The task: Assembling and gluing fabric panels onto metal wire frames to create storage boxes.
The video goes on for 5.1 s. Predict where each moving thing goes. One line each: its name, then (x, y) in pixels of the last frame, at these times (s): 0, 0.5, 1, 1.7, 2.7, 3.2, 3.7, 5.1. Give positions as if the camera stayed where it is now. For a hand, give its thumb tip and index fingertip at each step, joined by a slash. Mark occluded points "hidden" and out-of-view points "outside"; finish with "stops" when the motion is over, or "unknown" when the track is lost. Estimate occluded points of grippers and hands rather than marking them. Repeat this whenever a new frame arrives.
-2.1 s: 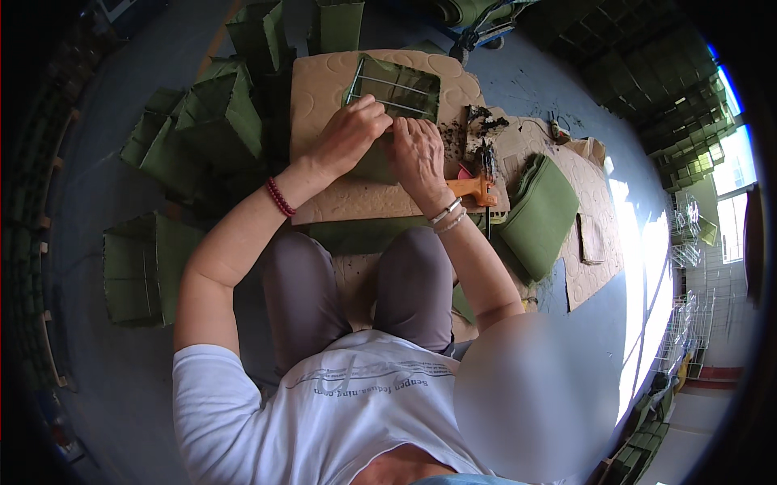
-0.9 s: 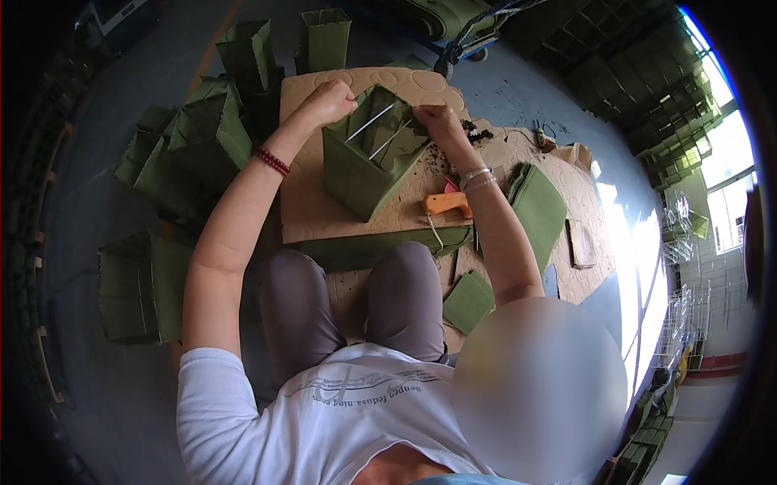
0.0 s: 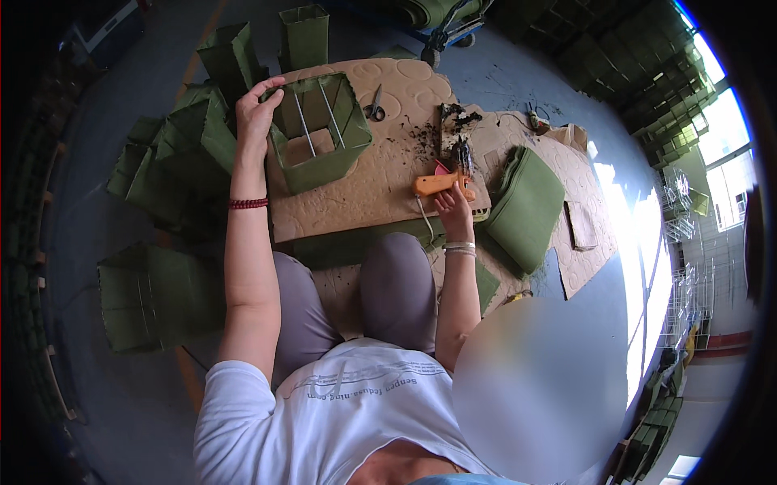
green fabric box with wire frame: (316, 130) (316, 134) (324, 130) (335, 140) (334, 142) (334, 142) hidden (334, 148)
orange hot glue gun: (452, 181) (441, 175) (439, 157) (409, 185) (417, 183) (419, 189) (417, 196) (428, 211)
left hand: (282, 90)/(283, 80) (288, 94)/(286, 92) (306, 83)/(303, 80) (359, 83)/(354, 81) stops
right hand: (455, 182)/(446, 185) (445, 172)/(444, 165) (466, 166)/(467, 147) (438, 209)/(442, 193) (457, 215)/(443, 189) (459, 214)/(448, 192) (451, 216)/(448, 199) (452, 224)/(458, 212)

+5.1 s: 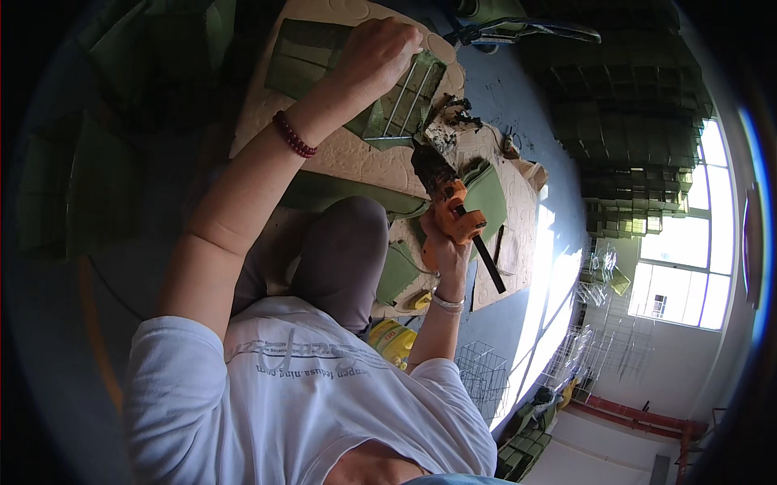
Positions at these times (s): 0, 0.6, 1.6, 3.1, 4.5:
green fabric box with wire frame: (358, 85) (361, 92) (356, 94) (348, 99) (334, 106)
orange hot glue gun: (448, 202) (441, 210) (435, 212) (406, 222) (376, 248)
left hand: (417, 50)/(419, 40) (401, 51)/(397, 43) (386, 47)/(383, 39) (354, 58)/(354, 44) (300, 79)/(301, 63)
right hand: (427, 214)/(432, 203) (417, 220)/(423, 208) (409, 224)/(415, 213) (383, 244)/(387, 231) (353, 269)/(364, 247)

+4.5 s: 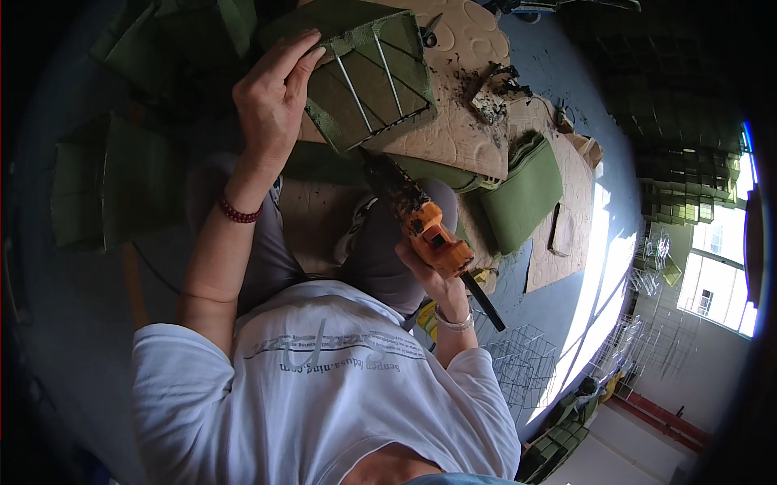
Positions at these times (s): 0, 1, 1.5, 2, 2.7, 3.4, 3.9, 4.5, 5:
green fabric box with wire frame: (362, 75) (347, 86) (332, 85) (326, 84) (327, 86) (329, 87) (331, 85) stops
orange hot glue gun: (421, 224) (398, 231) (375, 235) (357, 236) (346, 236) (366, 244) (362, 245) (382, 245) (362, 232)
left hand: (321, 51)/(318, 34) (286, 63)/(285, 43) (258, 66)/(252, 49) (245, 69)/(241, 53) unknown
right hand: (396, 247)/(409, 224) (371, 261)/(384, 240) (356, 265)/(374, 252) (344, 272)/(357, 248) (337, 273)/(348, 246) (349, 279)/(362, 257) (346, 280)/(359, 256) (360, 278)/(373, 257) (339, 261)/(355, 246)

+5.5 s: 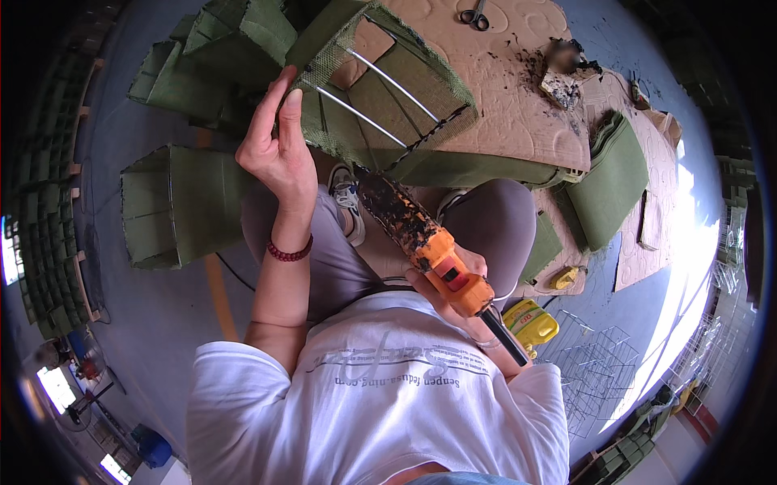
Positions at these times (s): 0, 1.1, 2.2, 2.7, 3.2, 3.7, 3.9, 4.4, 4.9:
green fabric box with wire frame: (374, 87) (425, 20) (421, 25) (385, 26) (371, 24) (415, 23) (411, 12) stops
orange hot glue gun: (431, 246) (582, 150) (564, 133) stops
left hand: (292, 90)/(284, 71) outside outside outside outside outside outside unknown
right hand: (407, 273)/(420, 255) (593, 137)/(581, 123) (591, 186)/(583, 184) (578, 361)/(572, 355) (533, 349)/(519, 344) (534, 347)/(522, 356) (588, 319)/(582, 316) (537, 346)/(610, 54) (629, 201)/(557, 52)

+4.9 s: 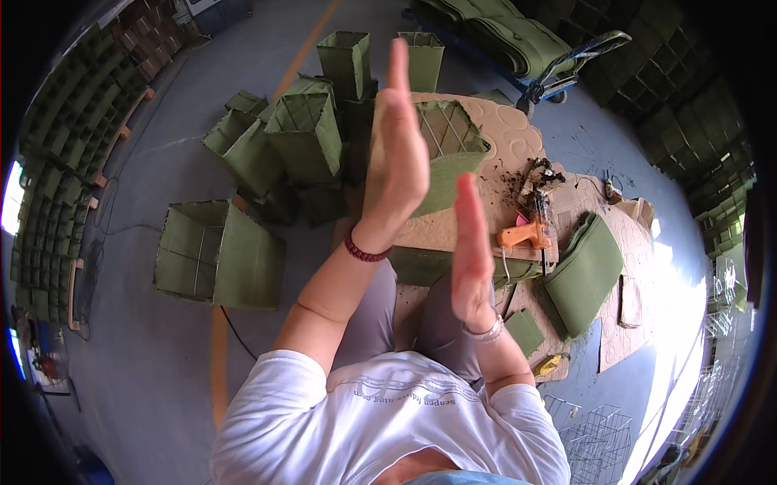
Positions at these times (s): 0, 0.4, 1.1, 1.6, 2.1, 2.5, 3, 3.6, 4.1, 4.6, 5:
left hand: (387, 118)/(405, 53) (382, 132)/(391, 117) (427, 183)/(438, 167) (428, 166)/(439, 149) (438, 140)/(443, 131) (408, 175)/(419, 155) (421, 153)/(443, 132) (432, 162)/(439, 151) (434, 169)/(441, 160) (439, 160)/(444, 147) (456, 177)/(457, 170)
right hand: (547, 239)/(510, 173) (502, 167)/(489, 151) (454, 193)/(444, 166) (453, 173)/(451, 149) (465, 147)/(463, 138) (443, 180)/(438, 155) (444, 160)/(437, 143) (478, 187)/(472, 170) (458, 182)/(459, 172) (488, 169)/(482, 151) (477, 171)/(469, 164)

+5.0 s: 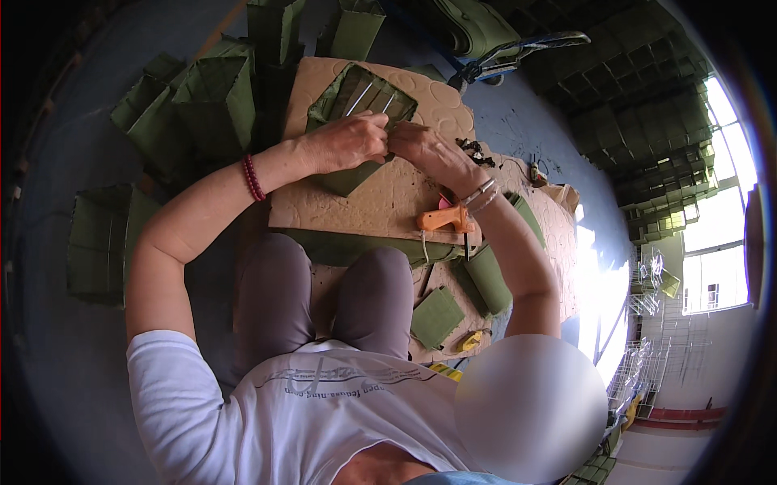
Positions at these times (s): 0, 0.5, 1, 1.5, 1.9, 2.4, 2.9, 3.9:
left hand: (379, 159)/(381, 151) (371, 154)/(378, 143) (330, 139)/(342, 117) (369, 127)/(363, 122) (326, 145)/(337, 134) (372, 148)/(368, 137) (347, 138)/(362, 125) (370, 111)/(377, 102)
right hand: (403, 152)/(394, 144) (413, 143)/(398, 132) (399, 158)/(386, 130) (394, 136)/(387, 119) (383, 134)/(380, 124) (386, 118)/(388, 119) (367, 152)/(369, 138) (388, 129)/(387, 124)

